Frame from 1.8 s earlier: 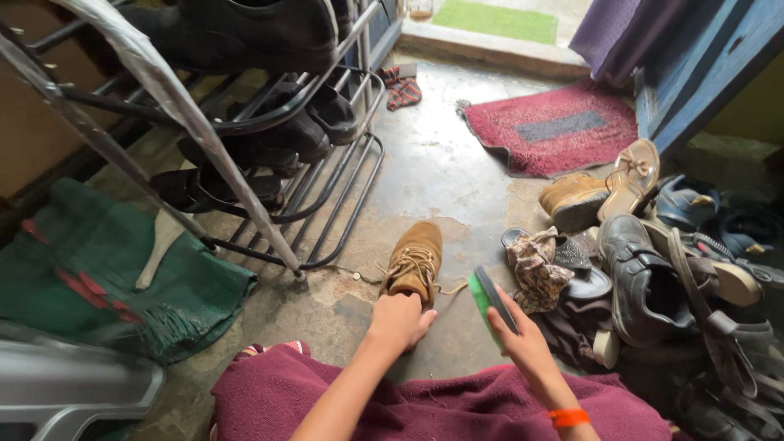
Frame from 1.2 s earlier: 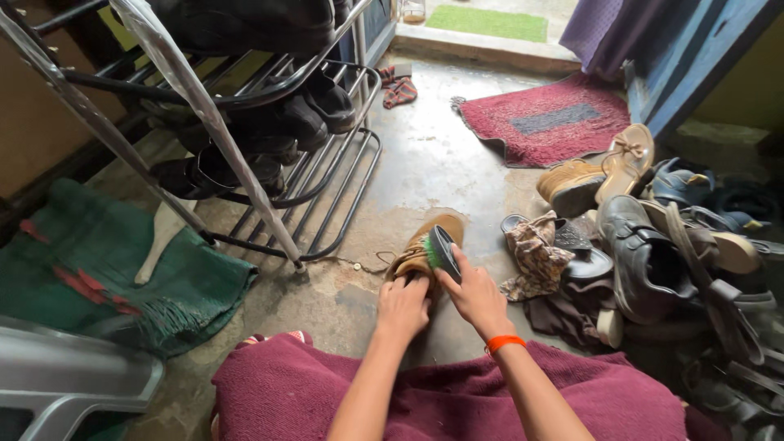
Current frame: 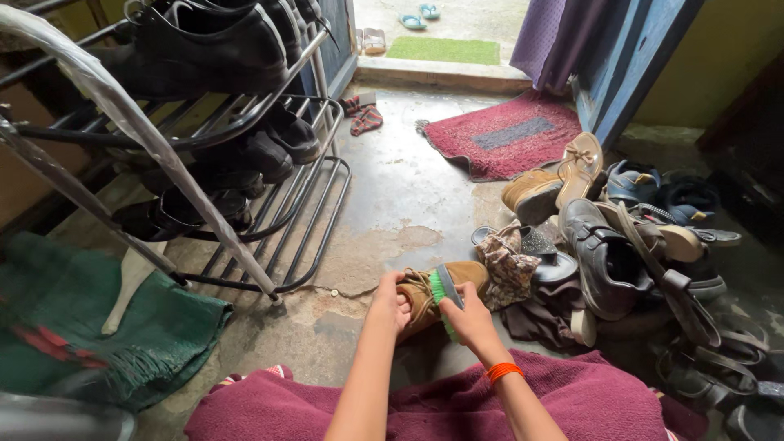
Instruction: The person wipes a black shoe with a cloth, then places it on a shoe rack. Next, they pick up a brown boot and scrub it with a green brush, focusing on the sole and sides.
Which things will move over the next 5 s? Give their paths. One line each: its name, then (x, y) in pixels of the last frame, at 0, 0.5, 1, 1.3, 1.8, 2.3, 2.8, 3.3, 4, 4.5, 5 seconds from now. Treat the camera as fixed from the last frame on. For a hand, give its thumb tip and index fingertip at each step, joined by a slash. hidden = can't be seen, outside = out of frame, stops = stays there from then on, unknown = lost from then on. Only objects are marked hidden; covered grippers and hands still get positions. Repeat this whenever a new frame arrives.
brown lace-up boot: (423, 298) (425, 297) (424, 295) (430, 292) (405, 337) (404, 338) (406, 336) (388, 343) (393, 339) (394, 331) (387, 317)
green-bristled scrub brush: (445, 294) (444, 291) (440, 283) (455, 290) (473, 318) (466, 316) (462, 305) (416, 304) (442, 284) (420, 321) (410, 300)
left hand: (401, 273)/(409, 280) (413, 260)/(429, 273) (408, 260)/(413, 273) (413, 270)/(424, 274) (411, 329)/(414, 328) (399, 323)/(416, 321) (438, 353)/(424, 320) (427, 356)/(415, 324) (427, 352)/(415, 322) (427, 346)/(417, 319) (424, 331)/(418, 306)
right hand: (442, 302)/(456, 289) (445, 301)/(451, 291) (439, 292)/(451, 282) (453, 301)/(467, 291) (464, 325)/(483, 296) (466, 317)/(475, 295) (458, 300)/(467, 279) (410, 324)/(424, 292) (423, 290)/(437, 265) (408, 332)/(430, 300) (401, 311)/(420, 281)

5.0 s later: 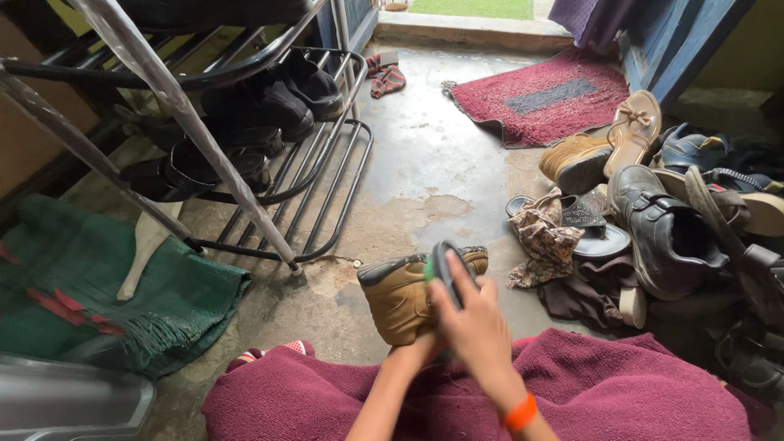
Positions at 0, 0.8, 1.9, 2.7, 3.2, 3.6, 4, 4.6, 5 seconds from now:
brown lace-up boot: (414, 295) (433, 308) (419, 300) (391, 284) (400, 303) (407, 314) (404, 304) (393, 305) (391, 303)
green-bristled scrub brush: (446, 277) (483, 293) (499, 253) (416, 287) (455, 242) (472, 252) (477, 246) (417, 258) (444, 253)
left hand: (455, 310)/(446, 285) (464, 329)/(464, 298) (400, 283)/(439, 287) (366, 273)/(409, 266) (390, 282)/(429, 275) (396, 294)/(431, 282) (380, 281)/(421, 273) (353, 282)/(409, 268) (351, 278)/(413, 267)
right hand: (437, 288)/(456, 256) (483, 298)/(502, 275) (482, 254)/(502, 235) (398, 310)/(409, 272) (431, 253)/(444, 226) (447, 260)/(462, 238) (447, 256)/(462, 235) (402, 273)/(406, 246) (430, 266)/(438, 239)

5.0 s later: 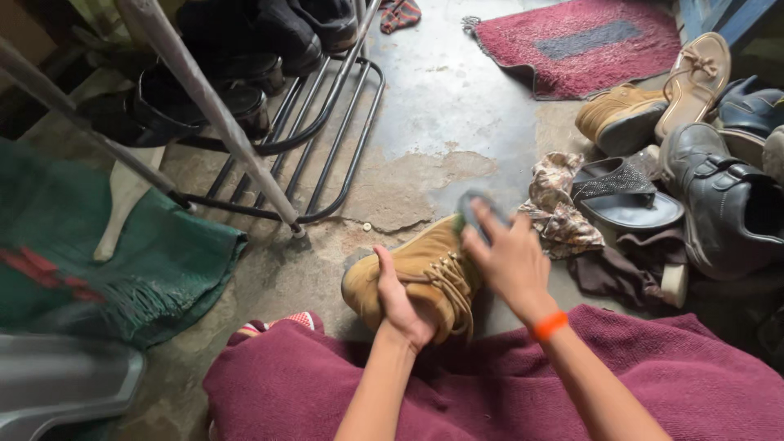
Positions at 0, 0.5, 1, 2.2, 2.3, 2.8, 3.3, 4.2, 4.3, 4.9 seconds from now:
brown lace-up boot: (419, 276) (425, 277) (419, 272) (436, 277) (440, 257) (436, 270) (435, 266) (442, 265) (440, 263) (435, 257)
green-bristled scrub brush: (483, 219) (474, 248) (478, 229) (512, 233) (473, 275) (521, 219) (467, 277) (532, 238) (476, 269) (502, 243)
left hand: (373, 245)/(446, 234) (377, 241)/(451, 238) (379, 240)/(453, 235) (392, 241)/(462, 234) (383, 240)/(450, 232) (386, 240)/(454, 231) (385, 239)/(449, 235) (386, 235)/(423, 234) (381, 232)/(433, 226) (381, 228)/(421, 227)
right hand: (466, 234)/(476, 203) (461, 258)/(467, 218) (464, 253)/(472, 212) (490, 254)/(499, 229) (471, 289)/(476, 255) (502, 233)/(521, 206) (449, 308)/(463, 262) (506, 248)/(537, 218) (451, 298)/(470, 252) (479, 257)/(506, 224)

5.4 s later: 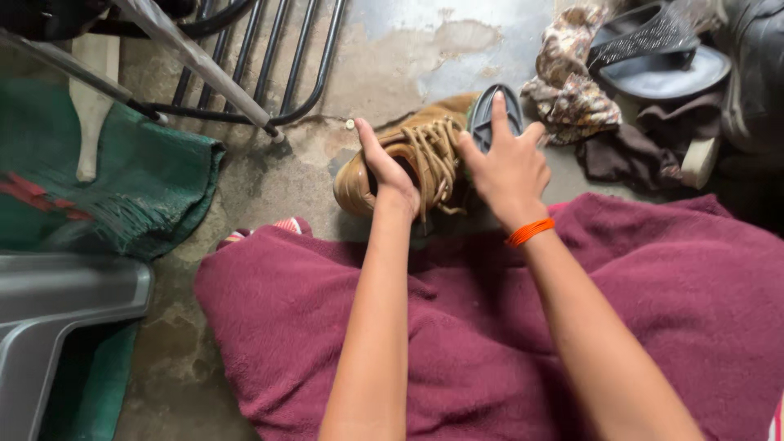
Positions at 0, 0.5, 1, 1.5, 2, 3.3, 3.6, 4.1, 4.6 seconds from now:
brown lace-up boot: (414, 157) (413, 146) (412, 151) (411, 150) (411, 151) (425, 149) (419, 139) (421, 139) (426, 135)
green-bristled scrub brush: (494, 120) (477, 95) (472, 100) (471, 98) (473, 98) (485, 130) (469, 136) (485, 67) (500, 95)
left hand: (352, 124)/(404, 118) (351, 104)/(383, 113) (355, 108)/(379, 112) (359, 107)/(390, 109) (360, 107)/(391, 108) (426, 171)/(389, 165) (412, 175)/(383, 166) (415, 176)/(397, 168) (425, 177)/(395, 168)
right hand: (461, 138)/(502, 93) (443, 117)/(485, 72) (438, 125)/(478, 75) (440, 125)/(478, 73) (441, 124)/(478, 73) (457, 150)/(493, 105) (446, 153)/(470, 115) (459, 87)/(480, 46) (473, 107)/(497, 73)

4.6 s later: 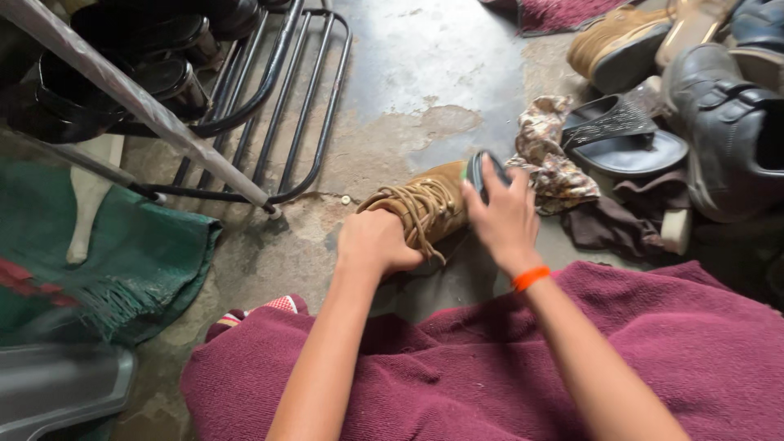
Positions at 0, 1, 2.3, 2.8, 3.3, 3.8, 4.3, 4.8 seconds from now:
brown lace-up boot: (416, 214) (416, 211) (411, 205) (403, 212) (399, 216) (401, 211) (408, 210) (400, 202)
green-bristled scrub brush: (485, 179) (471, 232) (477, 173) (397, 161) (427, 192) (384, 172) (439, 194) (433, 146)
left hand: (417, 255)/(387, 245) (414, 249)/(387, 239) (424, 244)/(393, 233) (408, 245)/(390, 237) (407, 248)/(385, 240) (400, 246)/(386, 239) (405, 245)/(388, 238) (409, 234)/(391, 226)
right hand: (461, 189)/(482, 158) (458, 233)/(482, 206) (458, 193)/(471, 162) (389, 181)/(386, 156) (416, 211)/(422, 177) (367, 174)/(372, 160) (424, 196)/(441, 168) (413, 152)/(428, 126)

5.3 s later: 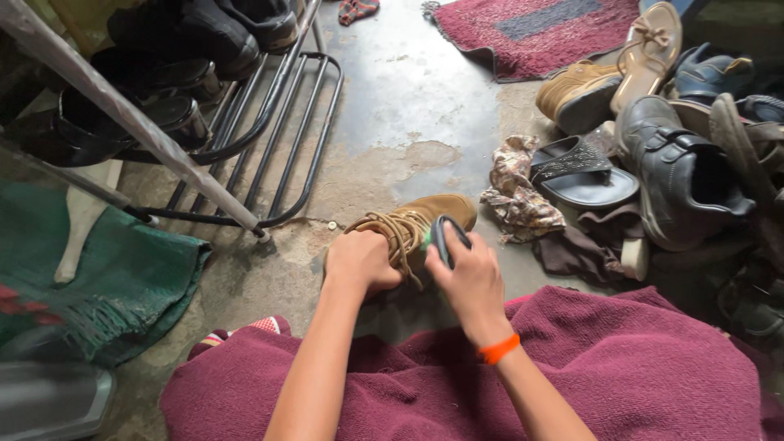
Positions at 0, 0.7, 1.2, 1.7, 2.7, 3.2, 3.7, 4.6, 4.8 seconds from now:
brown lace-up boot: (402, 238) (405, 239) (400, 235) (402, 238) (401, 238) (392, 240) (386, 234) (400, 237) (425, 252)
green-bristled scrub brush: (447, 243) (483, 248) (480, 245) (485, 245) (481, 254) (441, 210) (425, 201) (413, 217) (409, 152)
left hand: (392, 271)/(374, 263) (397, 270)/(373, 261) (394, 269)/(369, 261) (394, 272)/(372, 263) (394, 271)/(370, 262) (392, 268)/(370, 257) (403, 255)/(380, 259) (391, 243)/(401, 237) (409, 244)/(412, 231)
right hand: (430, 254)/(444, 226) (473, 239)/(486, 224) (470, 241)/(482, 223) (471, 245)/(484, 228) (473, 237)/(482, 230) (421, 220)/(436, 194) (409, 196)/(423, 180) (394, 233)/(410, 193) (393, 165)/(405, 140)

